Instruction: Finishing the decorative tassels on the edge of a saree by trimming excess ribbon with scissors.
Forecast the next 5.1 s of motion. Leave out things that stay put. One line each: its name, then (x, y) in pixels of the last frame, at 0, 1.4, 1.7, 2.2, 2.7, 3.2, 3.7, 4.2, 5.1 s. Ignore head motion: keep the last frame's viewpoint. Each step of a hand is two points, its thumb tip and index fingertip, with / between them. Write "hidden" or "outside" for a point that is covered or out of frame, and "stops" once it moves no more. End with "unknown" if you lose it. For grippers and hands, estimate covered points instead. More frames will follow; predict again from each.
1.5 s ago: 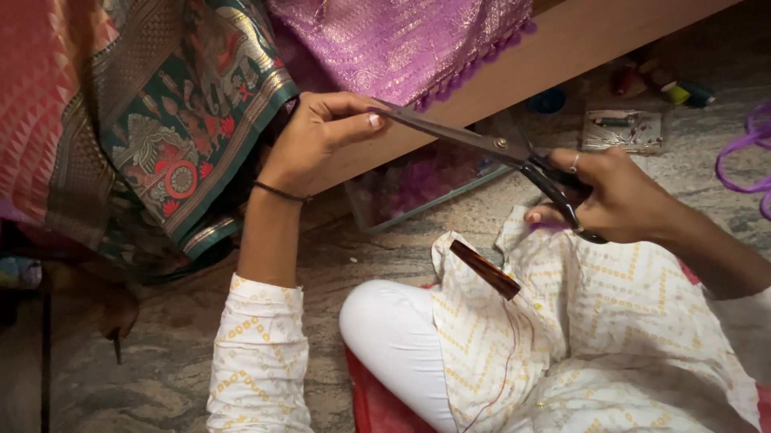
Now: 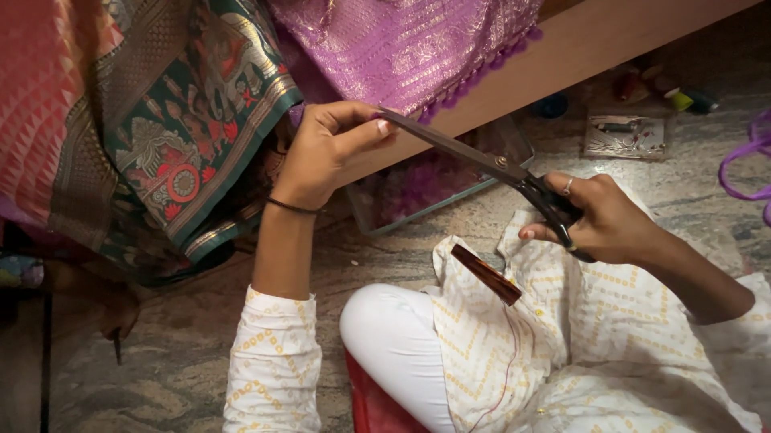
black-handled tailor scissors: (506, 170) (502, 174) (504, 175) (502, 172) (509, 164) (502, 155) (514, 151) (502, 151) (549, 327)
pink-purple saree with tassels: (404, 51) (404, 53) (405, 55) (405, 54) (398, 54) (398, 58) (398, 57) (398, 55) (391, 70)
left hand: (385, 126)/(393, 122) (384, 120)/(392, 119) (383, 119)/(391, 117) (384, 120)/(394, 115) (379, 127)/(387, 118) (378, 131)/(384, 126) (378, 134)/(385, 125) (378, 135)/(384, 128) (368, 140)/(381, 128)
right hand: (524, 237)/(549, 219) (515, 238)/(541, 224) (517, 245)/(541, 227) (517, 238)/(540, 223) (530, 241)/(541, 211) (531, 225)/(561, 202) (547, 221)/(559, 192) (534, 224)/(565, 199) (585, 365)/(580, 337)

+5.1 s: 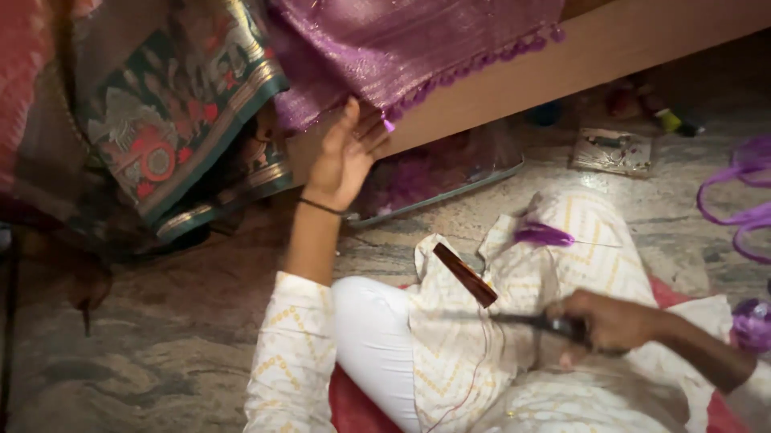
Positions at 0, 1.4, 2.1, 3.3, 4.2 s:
black-handled tailor scissors: (530, 321) (556, 346) stops
pink-purple saree with tassels: (398, 48) (349, 4) outside stops
long dark thread: hidden hidden outside (534, 175) (421, 203)
left hand: (368, 120)/(381, 109) (352, 137)/(356, 135) (399, 169)/(404, 162) (487, 288)/(494, 284) (327, 341)/(343, 338)
right hand: (560, 360)/(558, 333) (756, 27)/(766, 25) outside outside/(609, 14) outside

